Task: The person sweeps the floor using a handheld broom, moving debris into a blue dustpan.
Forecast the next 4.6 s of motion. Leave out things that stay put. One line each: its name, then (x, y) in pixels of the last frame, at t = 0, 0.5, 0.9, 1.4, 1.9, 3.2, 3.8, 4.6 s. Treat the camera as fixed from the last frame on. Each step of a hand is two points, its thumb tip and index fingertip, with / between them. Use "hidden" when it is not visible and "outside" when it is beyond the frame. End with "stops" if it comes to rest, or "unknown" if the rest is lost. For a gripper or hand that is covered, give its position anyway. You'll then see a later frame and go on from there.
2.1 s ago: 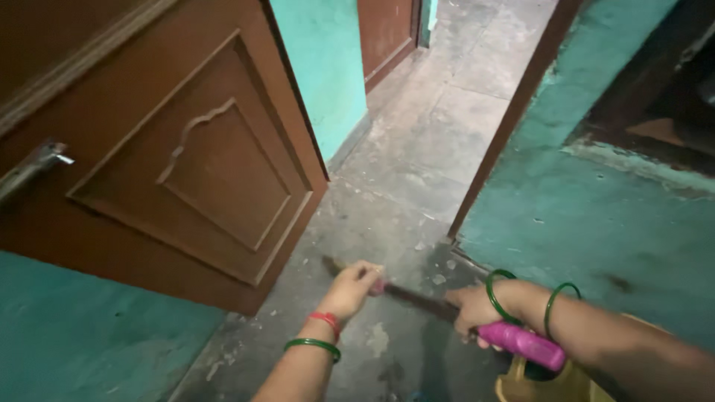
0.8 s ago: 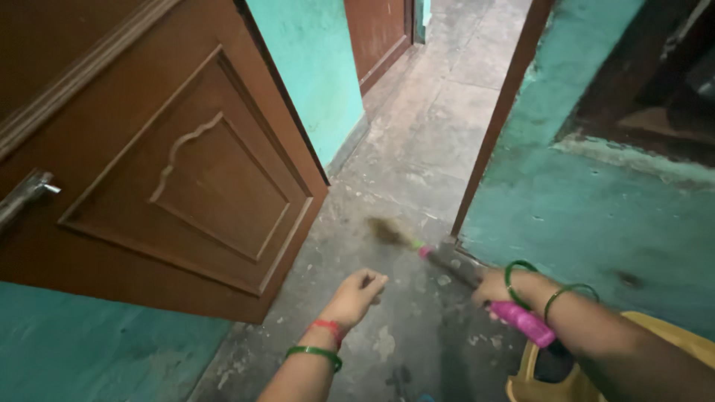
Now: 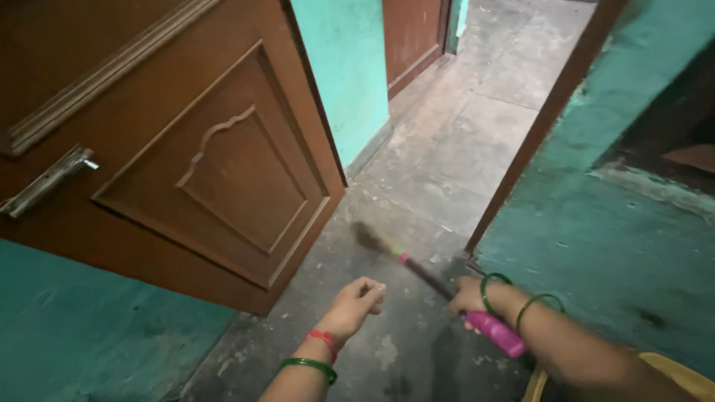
grass broom with pink handle: (430, 279) (444, 251) (449, 269) (441, 267) (413, 281) (395, 220) (436, 221) (421, 206)
left hand: (383, 288)/(383, 294) (373, 284)/(373, 291) (369, 288)/(366, 297) (374, 291)/(370, 298) (366, 291)/(363, 295) (332, 246)/(330, 253) (345, 242)/(342, 248) (332, 242)/(328, 249)
right hand: (452, 312)/(445, 294) (500, 277)/(490, 262) (507, 285)/(494, 274) (500, 281)/(485, 272) (465, 291)/(456, 277) (415, 244)/(424, 236) (482, 235)/(480, 221) (452, 216)/(450, 211)

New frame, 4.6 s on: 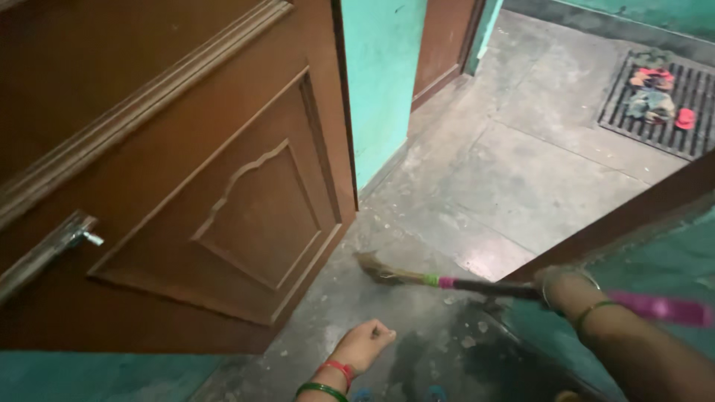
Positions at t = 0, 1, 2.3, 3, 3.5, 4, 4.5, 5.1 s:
grass broom with pink handle: (497, 289) (481, 235) (500, 182) (502, 197) (503, 192) (494, 199) (488, 207) (502, 261)
left hand: (393, 336)/(385, 339) (366, 293)/(361, 298) (368, 294)/(364, 301) (372, 292)/(366, 299) (372, 294)/(367, 302) (373, 299)/(367, 305) (371, 298)/(366, 304) (383, 292)/(377, 299)
right hand: (545, 312)/(535, 299) (536, 200)/(516, 205) (563, 167)/(542, 163) (561, 179)/(547, 175) (562, 174)/(550, 172) (555, 184)/(546, 176) (546, 198)/(536, 183) (540, 256)/(529, 238)

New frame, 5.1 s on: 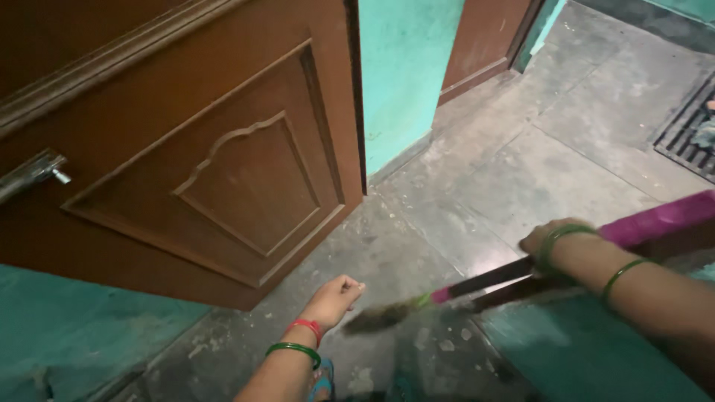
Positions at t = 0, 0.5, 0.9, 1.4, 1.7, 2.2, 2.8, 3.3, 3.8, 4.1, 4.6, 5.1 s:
grass broom with pink handle: (492, 277) (592, 223) (587, 234) (554, 213) (565, 193) (576, 153) (540, 179) (525, 193) (605, 203) (544, 198) (625, 186) (603, 201)
left hand: (363, 287)/(357, 292) (407, 262)/(400, 266) (418, 215)/(410, 222) (454, 154)/(452, 162) (471, 126)/(469, 135) (484, 89)/(482, 98) (505, 89)/(502, 97) (508, 95)/(504, 104) (510, 102)/(506, 111) (519, 106)/(515, 115) (539, 97)/(534, 106) (533, 94)/(528, 103)
right hand: (532, 280)/(526, 257) (638, 242)/(652, 235) (633, 248)/(644, 248) (584, 225)/(592, 225) (599, 206)/(606, 203) (597, 162)/(607, 166) (560, 191)/(564, 197) (562, 202)/(560, 210) (619, 222)/(628, 231) (567, 215)/(575, 220) (636, 206)/(639, 211) (617, 218)/(623, 222)

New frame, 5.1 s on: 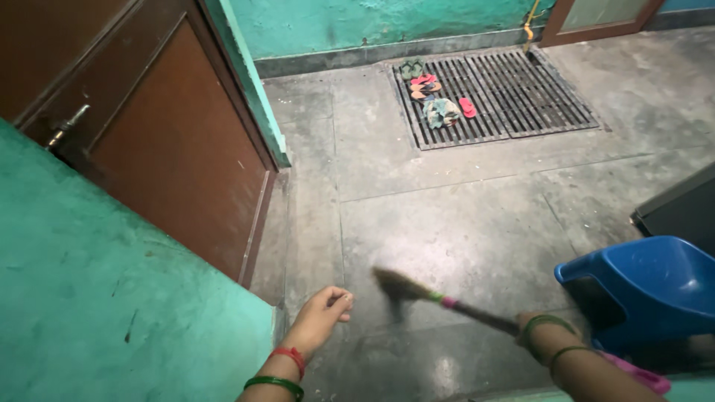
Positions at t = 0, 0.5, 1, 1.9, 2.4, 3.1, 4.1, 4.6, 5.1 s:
grass broom with pink handle: (487, 318) (491, 308) (480, 328) (512, 279) (518, 272) (537, 266) (614, 249) (536, 236) (414, 268)
left hand: (348, 297)/(349, 300) (347, 281)/(349, 284) (333, 266)/(335, 271) (384, 216)/(382, 222) (402, 195)/(401, 202) (425, 185)/(423, 192) (451, 184)/(449, 192) (448, 181)/(445, 189) (426, 173)/(424, 182)
right hand: (518, 339)/(519, 328) (525, 337)/(530, 325) (509, 359)/(518, 347) (571, 291)/(563, 286) (577, 295)/(578, 274) (597, 286)/(591, 267) (662, 288)/(684, 290) (578, 263)/(592, 258) (453, 276)/(450, 268)

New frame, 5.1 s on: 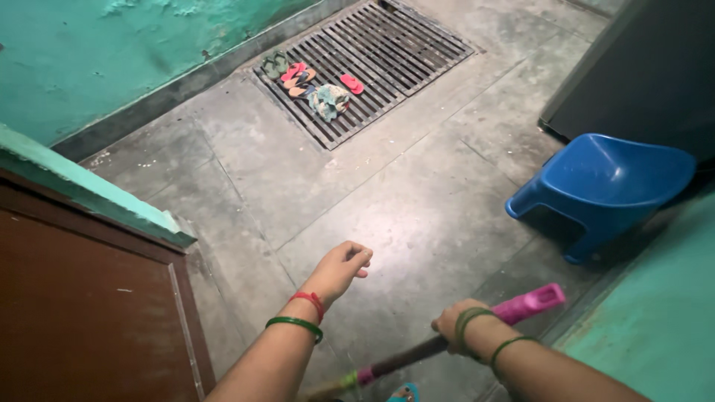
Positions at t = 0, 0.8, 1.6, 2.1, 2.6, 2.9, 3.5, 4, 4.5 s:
grass broom with pink handle: (407, 357) (426, 289) (376, 222) (404, 201) (373, 175) (417, 158) (406, 151) (394, 127) (383, 166)
left hand: (368, 252)/(369, 256) (363, 249)/(364, 252) (305, 167)/(310, 173) (284, 165)/(289, 173) (324, 124)/(328, 131) (330, 102)/(333, 111) (349, 99)/(351, 107) (330, 81)/(334, 91) (318, 87)/(321, 97)
right hand: (452, 348)/(442, 333) (469, 316)/(468, 299) (404, 243)/(410, 233) (428, 218)/(429, 215) (397, 186)/(405, 177) (433, 172)/(440, 166) (428, 162)/(436, 156) (398, 145)/(412, 144) (365, 191)/(378, 199)

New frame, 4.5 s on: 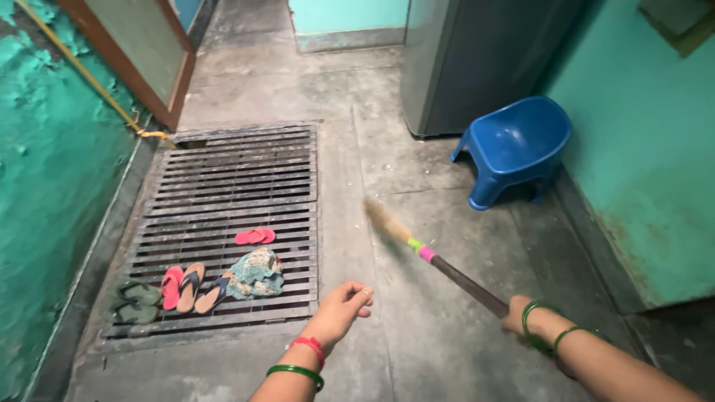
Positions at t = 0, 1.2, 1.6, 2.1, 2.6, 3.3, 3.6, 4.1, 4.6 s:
grass broom with pink handle: (469, 285) outside outside (624, 378) (624, 366) (679, 377) (584, 362) (538, 337) outside
left hand: (369, 291)/(371, 295) (681, 396)/(662, 398) outside (601, 365)/(586, 369) (569, 363)/(556, 367) (559, 366)/(548, 370) (526, 353)/(518, 357) (459, 322)/(456, 329) (421, 331)/(420, 337)
right hand: (501, 323)/(509, 316) outside outside outside (613, 401)/outside (658, 401)/outside outside (534, 379)/(538, 376) outside

